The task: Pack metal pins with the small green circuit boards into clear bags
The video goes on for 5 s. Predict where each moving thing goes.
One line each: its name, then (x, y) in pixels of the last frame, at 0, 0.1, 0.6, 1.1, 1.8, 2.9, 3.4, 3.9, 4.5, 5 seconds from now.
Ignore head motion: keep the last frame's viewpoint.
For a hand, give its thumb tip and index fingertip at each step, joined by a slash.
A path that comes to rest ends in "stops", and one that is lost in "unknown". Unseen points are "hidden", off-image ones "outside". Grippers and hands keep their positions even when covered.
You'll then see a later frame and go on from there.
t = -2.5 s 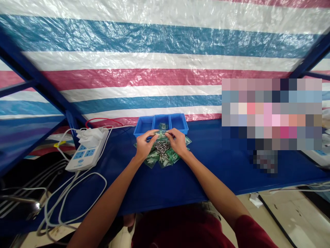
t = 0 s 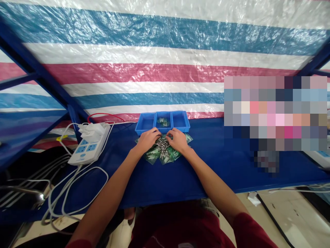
left hand: (160, 136)/(162, 137) (160, 135)/(162, 136) (160, 132)/(160, 131) (160, 133)/(161, 131) (159, 132)/(160, 133) (163, 134)/(167, 130) (161, 133)/(161, 130) stops
right hand: (167, 137)/(166, 138) (167, 136)/(166, 136) (166, 131)/(164, 133) (167, 131)/(165, 133) (166, 132)/(165, 133) (171, 128)/(167, 129) (167, 131)/(165, 131) (167, 131)/(165, 133) stops

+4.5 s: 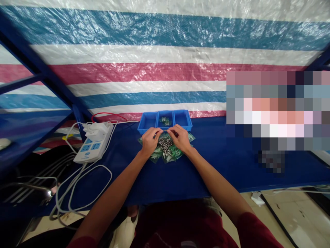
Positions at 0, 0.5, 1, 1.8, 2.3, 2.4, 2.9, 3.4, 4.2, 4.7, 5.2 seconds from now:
left hand: (163, 131)/(162, 133) (162, 130)/(162, 131) (163, 131)/(165, 130) (160, 131)/(164, 129) (154, 127)/(157, 126) (155, 130)/(160, 131) (157, 133)/(159, 136) (163, 133)/(164, 133) stops
right hand: (168, 131)/(167, 133) (167, 131)/(166, 134) (173, 126)/(170, 130) (173, 127)/(170, 128) (172, 127)/(169, 129) (172, 128)/(169, 129) (171, 128)/(168, 130) (167, 131)/(165, 131) stops

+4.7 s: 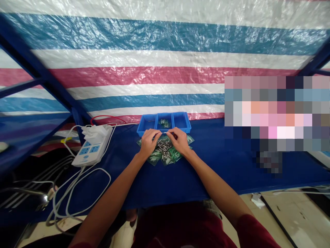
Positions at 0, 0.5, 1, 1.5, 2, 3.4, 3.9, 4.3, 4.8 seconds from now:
metal pin: (164, 134) (164, 134) (164, 133) (165, 133) (165, 133) (152, 124) (150, 125) hidden hidden
left hand: (161, 133)/(161, 135) (161, 134)/(161, 136) (161, 134)/(162, 133) (162, 133)/(162, 134) (163, 134)/(163, 135) (148, 129)/(149, 128) (162, 137)/(163, 135) (164, 140)/(164, 141) (163, 141)/(164, 142)
right hand: (167, 133)/(166, 135) (168, 132)/(166, 135) (168, 133)/(167, 136) (167, 133)/(166, 135) (173, 128)/(169, 132) (171, 130)/(168, 132) (169, 132)/(167, 134) stops

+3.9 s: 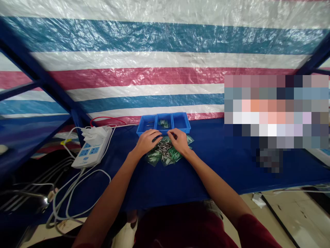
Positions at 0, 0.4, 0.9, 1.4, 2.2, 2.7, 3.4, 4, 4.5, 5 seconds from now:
left hand: (161, 137)/(162, 135) (163, 140)/(163, 142) (162, 141)/(163, 142) (160, 137)/(162, 138) (161, 135)/(160, 137) (160, 134)/(159, 136) (163, 136)/(160, 137) (162, 135)/(162, 137) stops

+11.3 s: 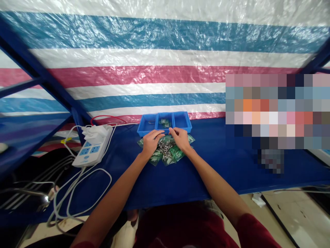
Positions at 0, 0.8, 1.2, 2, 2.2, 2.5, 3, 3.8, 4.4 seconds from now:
left hand: (165, 134)/(165, 133) (155, 126)/(156, 123) (170, 144)/(170, 142) (161, 131)/(162, 130) (160, 130)/(159, 129) (160, 130)/(160, 130) (161, 132)/(162, 136) (162, 133)/(162, 134) (159, 133)/(163, 129)

